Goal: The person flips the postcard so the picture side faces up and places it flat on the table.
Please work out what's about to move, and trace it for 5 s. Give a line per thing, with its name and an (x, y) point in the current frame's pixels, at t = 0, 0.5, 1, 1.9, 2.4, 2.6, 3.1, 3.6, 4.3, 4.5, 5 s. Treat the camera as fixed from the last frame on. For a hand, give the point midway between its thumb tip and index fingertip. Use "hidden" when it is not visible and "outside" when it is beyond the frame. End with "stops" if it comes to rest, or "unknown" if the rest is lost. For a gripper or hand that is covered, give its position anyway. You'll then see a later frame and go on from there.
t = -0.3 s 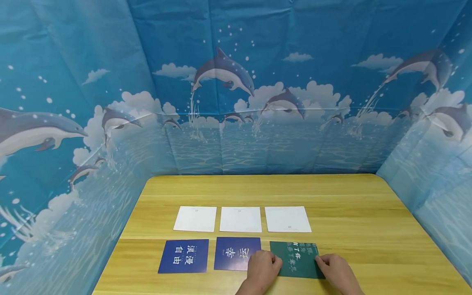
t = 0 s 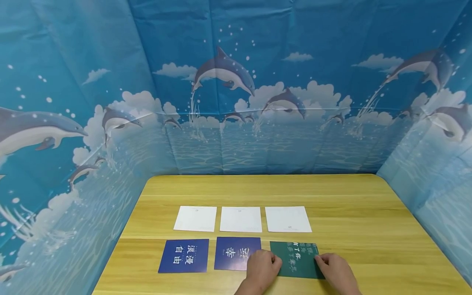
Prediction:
left hand: (280, 263) (256, 236) (200, 213) (181, 216) (179, 218) (180, 217) (182, 217) (185, 218) (182, 214) stops
right hand: (323, 262) (294, 234) (250, 223) (223, 216) (224, 222) (225, 221) (222, 217) (223, 216) (220, 212) stops

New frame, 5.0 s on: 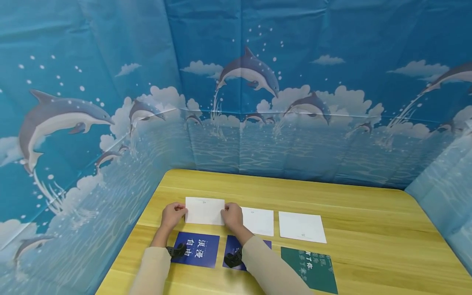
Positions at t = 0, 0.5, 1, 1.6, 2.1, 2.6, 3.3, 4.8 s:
blue postcard with small text and white back: (204, 211) (205, 210) (205, 212) (204, 215) (203, 219) (203, 221) (204, 218) (206, 214)
left hand: (193, 209) (194, 208) (192, 210) (191, 213) (190, 216) (190, 217) (195, 215) (197, 218)
right hand: (230, 212) (230, 210) (233, 211) (233, 213) (232, 219) (228, 222) stops

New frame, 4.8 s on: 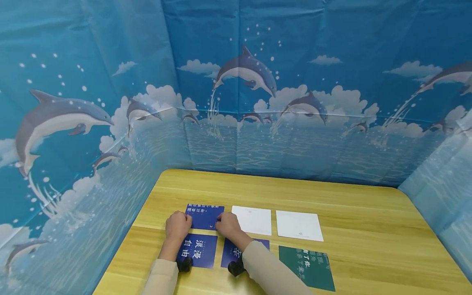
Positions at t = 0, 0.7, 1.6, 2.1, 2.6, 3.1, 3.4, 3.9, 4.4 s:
left hand: (194, 221) (219, 211) (233, 215) (232, 222) (237, 221) (238, 221) (237, 219) (237, 213) (236, 212)
right hand: (225, 221) (234, 216) (276, 215) (278, 220) (279, 221) (280, 220) (280, 220) (278, 220) (276, 217)

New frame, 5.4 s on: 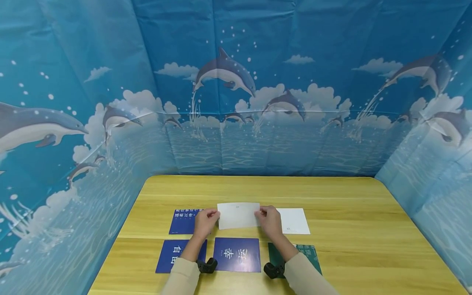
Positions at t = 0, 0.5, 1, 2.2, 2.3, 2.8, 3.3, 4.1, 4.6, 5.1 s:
blue postcard with large text and white back: (238, 216) (238, 215) (238, 215) (239, 223) stops
left hand: (226, 212) (226, 211) (225, 212) (224, 222) (225, 223) (226, 226) (223, 226) (225, 225) (226, 227) (238, 214)
right hand: (265, 211) (265, 211) (267, 211) (267, 220) (267, 222) (266, 227) (263, 223) (262, 224) (263, 226) (265, 223)

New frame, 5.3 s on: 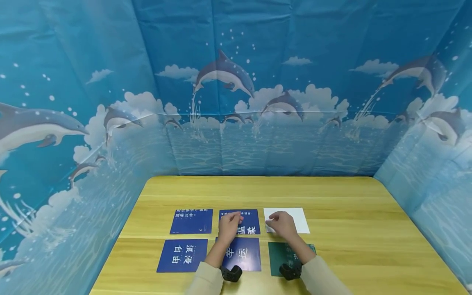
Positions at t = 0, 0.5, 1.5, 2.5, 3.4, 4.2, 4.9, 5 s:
left hand: (247, 213) (263, 216) (269, 222) (274, 220) (275, 212) (276, 213) (277, 217) (277, 218)
right hand: (275, 221) (304, 219) (315, 221) (313, 219) (312, 214) (318, 214) (322, 215) (323, 216)

